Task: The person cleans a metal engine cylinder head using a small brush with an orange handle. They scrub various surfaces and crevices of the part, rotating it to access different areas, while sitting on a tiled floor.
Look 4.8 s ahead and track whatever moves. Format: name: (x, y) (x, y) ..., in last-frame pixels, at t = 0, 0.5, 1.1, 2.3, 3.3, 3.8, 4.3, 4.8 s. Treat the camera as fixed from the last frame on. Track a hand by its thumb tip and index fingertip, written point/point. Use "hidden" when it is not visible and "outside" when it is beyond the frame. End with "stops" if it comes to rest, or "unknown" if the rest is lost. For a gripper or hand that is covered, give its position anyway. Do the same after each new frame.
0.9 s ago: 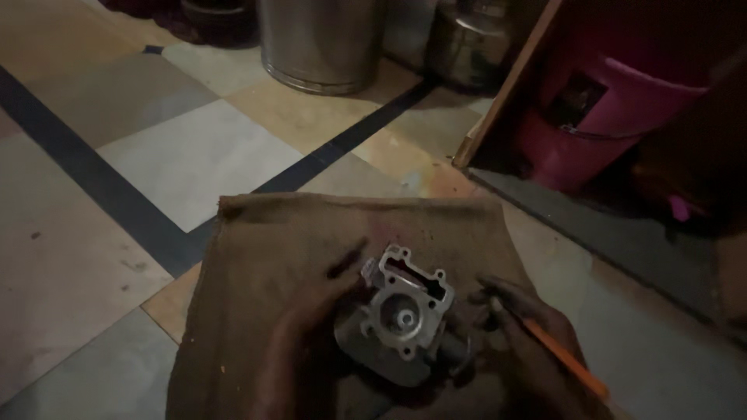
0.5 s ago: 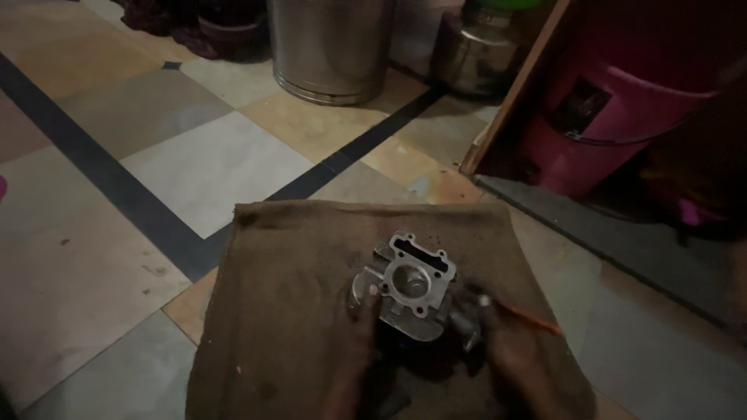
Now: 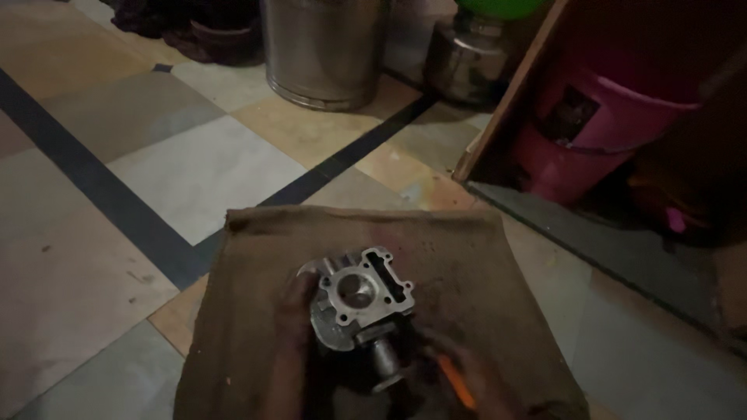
orange-handled scraping tool: (448, 371) (444, 309) (439, 225) (445, 233) (451, 239) (454, 241) (462, 265) (469, 286)
left hand: (318, 265)/(325, 256) (329, 246)/(332, 244) (332, 243)/(339, 243) (334, 243)/(346, 243) stops
right hand: (442, 330)/(432, 327) (434, 294)/(434, 270) (400, 278)/(377, 252) (410, 283)/(385, 261) (409, 287)/(386, 261) (411, 290)/(390, 261) (465, 284)/(465, 260) (453, 280)/(445, 294)

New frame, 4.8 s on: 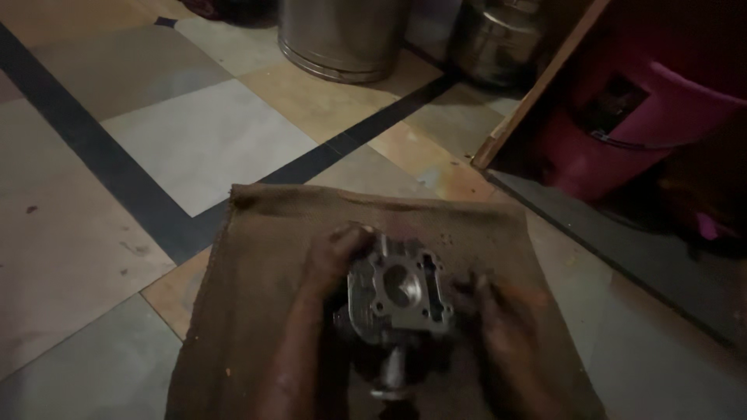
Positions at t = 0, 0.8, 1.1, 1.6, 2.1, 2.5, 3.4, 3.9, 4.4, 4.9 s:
metal engine cylinder head: (394, 299) (390, 310) (383, 317) (384, 314) (385, 310) (386, 311) (387, 313) (382, 308) (385, 316) (388, 314)
orange-handled scraping tool: (504, 294) (491, 337) (544, 304) (500, 305) (491, 311) (490, 314) (486, 320) (476, 316) (479, 309) (485, 324)
left hand: (363, 234)/(373, 233) (373, 251)/(371, 231) (368, 249)/(376, 237) (386, 251)/(391, 241) (385, 254)/(395, 250) (386, 251)/(395, 237) (383, 252)/(393, 238) (384, 252)/(391, 238) (390, 255)/(399, 241) (390, 252)/(398, 236)
right hand: (487, 286)/(474, 299) (456, 330)/(463, 337) (471, 333)/(484, 295) (444, 306)/(447, 303) (433, 310)/(435, 305) (431, 312)/(436, 304) (434, 309)/(433, 293) (431, 308)/(435, 296) (432, 317)/(437, 312) (438, 308)/(437, 292)

